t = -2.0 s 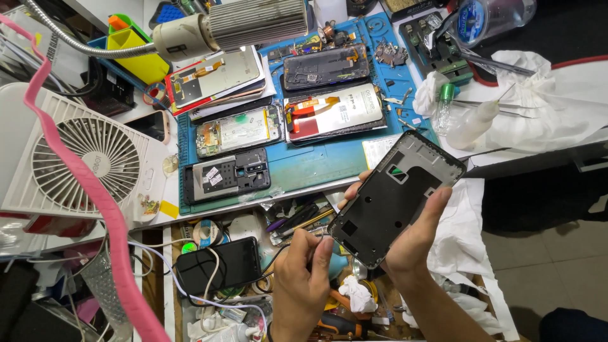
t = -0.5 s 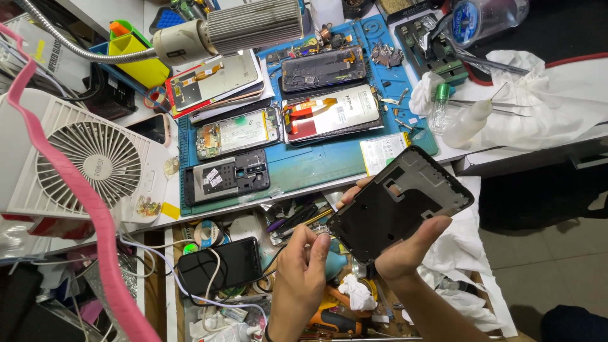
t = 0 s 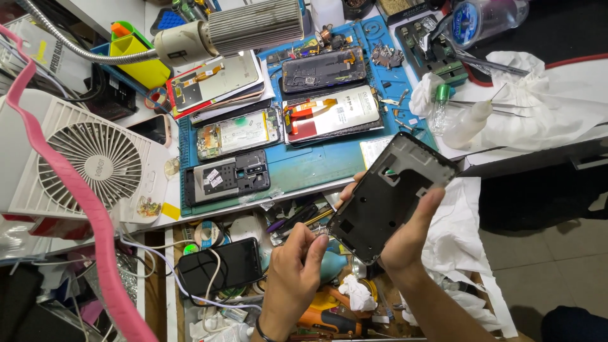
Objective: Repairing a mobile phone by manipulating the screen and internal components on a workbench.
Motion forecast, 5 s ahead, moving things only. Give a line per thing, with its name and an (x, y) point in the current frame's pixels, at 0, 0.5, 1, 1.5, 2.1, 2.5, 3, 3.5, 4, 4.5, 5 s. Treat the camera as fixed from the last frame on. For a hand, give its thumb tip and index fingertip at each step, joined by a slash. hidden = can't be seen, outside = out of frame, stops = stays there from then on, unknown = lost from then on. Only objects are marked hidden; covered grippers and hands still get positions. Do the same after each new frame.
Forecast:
black phone mid-frame: (392, 198) (358, 211) (360, 209) (359, 210) (363, 206) (372, 196) (370, 169) (365, 173) (367, 176) stops
thin metal scraping tool: (318, 235) (313, 251) (310, 261) (310, 260) (314, 254) (310, 232) (296, 197) (303, 206) stops
left hand: (324, 236)/(311, 258) (318, 252)/(301, 268) (311, 263)/(301, 279) (314, 263)/(299, 283) (319, 257)/(310, 275) (316, 236)/(309, 252) (294, 203)/(300, 206) (302, 210)/(303, 189) (302, 210)/(309, 194) (297, 212)/(299, 211) (303, 211)/(304, 221)
right hand: (441, 190)/(357, 184) (394, 175)/(325, 202) (395, 177)/(325, 201) (396, 177)/(325, 202) (402, 177)/(330, 193) (417, 178)/(339, 181) (416, 170)/(353, 147) (401, 173)/(349, 157) (402, 185)/(349, 162) stops

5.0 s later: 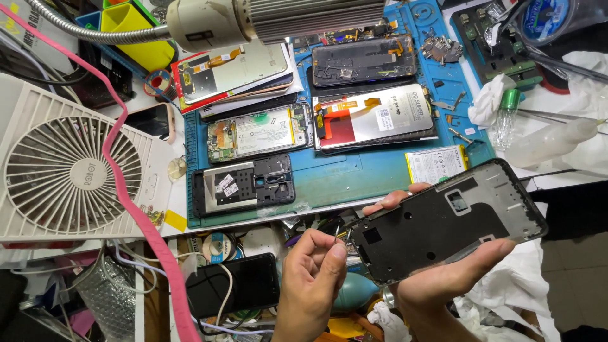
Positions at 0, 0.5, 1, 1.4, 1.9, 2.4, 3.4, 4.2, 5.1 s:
black phone mid-frame: (447, 221) (445, 219) (442, 223) (433, 218) (434, 219) (432, 218) (432, 219) (443, 221) (447, 218)
left hand: (343, 245)/(342, 256) (340, 250)/(337, 257) (341, 247)/(339, 257) (340, 250)/(336, 263) (339, 247)/(335, 263) (341, 249)/(335, 266) (338, 250)/(331, 270) (343, 250)/(336, 269) (338, 251)/(328, 271)
right hand: (507, 239)/(417, 193) (504, 234)/(409, 191) (503, 237)/(405, 196) (492, 220)/(402, 193) (493, 223)/(397, 196) (492, 220)/(399, 193) (493, 221)/(399, 194) (503, 230)/(406, 196) (508, 228)/(410, 192)

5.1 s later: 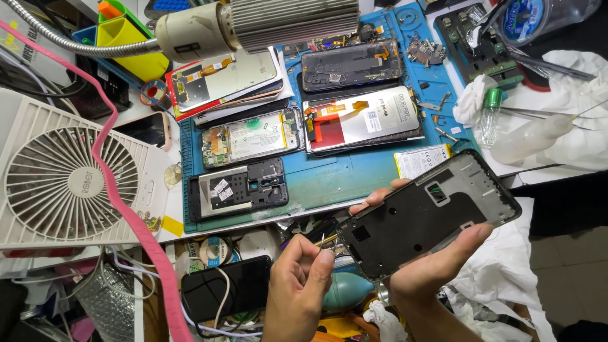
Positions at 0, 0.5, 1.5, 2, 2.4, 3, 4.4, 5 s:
black phone mid-frame: (429, 215) (434, 220) (437, 219) (437, 214) (403, 207) (385, 213) (369, 229) (366, 232)
thin metal scraping tool: (326, 242) (327, 241) (335, 247) (337, 246) (322, 247) (319, 249) (313, 243) (311, 241)
left hand: (329, 251)/(320, 270) (330, 249)/(323, 271) (340, 254)/(333, 274) (343, 254)/(334, 275) (325, 252)/(315, 273) (321, 255)/(313, 272) (320, 246)/(305, 271) (319, 248)/(304, 273)
right hand: (485, 222)/(394, 191) (492, 241)/(393, 197) (494, 240)/(393, 197) (495, 227)/(399, 192) (461, 188)/(369, 186) (436, 185)/(348, 195) (414, 196)/(333, 215) (410, 194)/(334, 213)

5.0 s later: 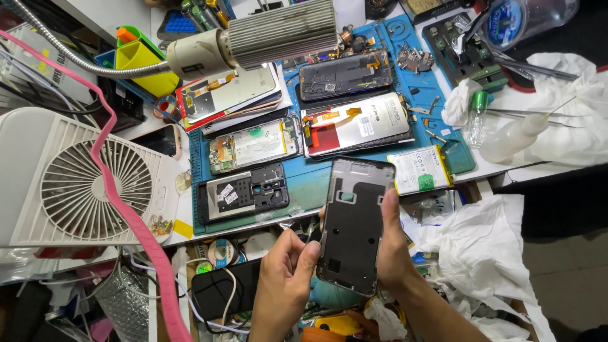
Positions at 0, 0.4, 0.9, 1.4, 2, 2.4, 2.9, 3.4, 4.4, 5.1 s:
black phone mid-frame: (355, 226) (367, 213) (372, 213) (365, 218) (354, 228) (348, 234) (352, 226) (352, 229) (347, 234) (344, 234)
right hand: (394, 189)/(327, 210) (410, 182)/(334, 202) (415, 186)/(336, 202) (405, 187)/(330, 207) (390, 192)/(321, 217) (385, 204)/(374, 192) (386, 195)/(317, 223) (382, 195)/(317, 226) (367, 198)/(308, 216) (353, 218)/(313, 220)

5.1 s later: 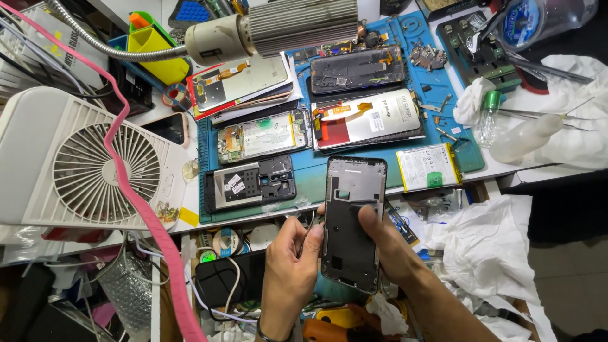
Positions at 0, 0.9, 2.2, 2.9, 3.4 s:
right hand: (365, 209)/(322, 211) (355, 226)/(360, 246) (346, 235)/(325, 236) (346, 234)/(349, 255) (344, 239)/(347, 260)

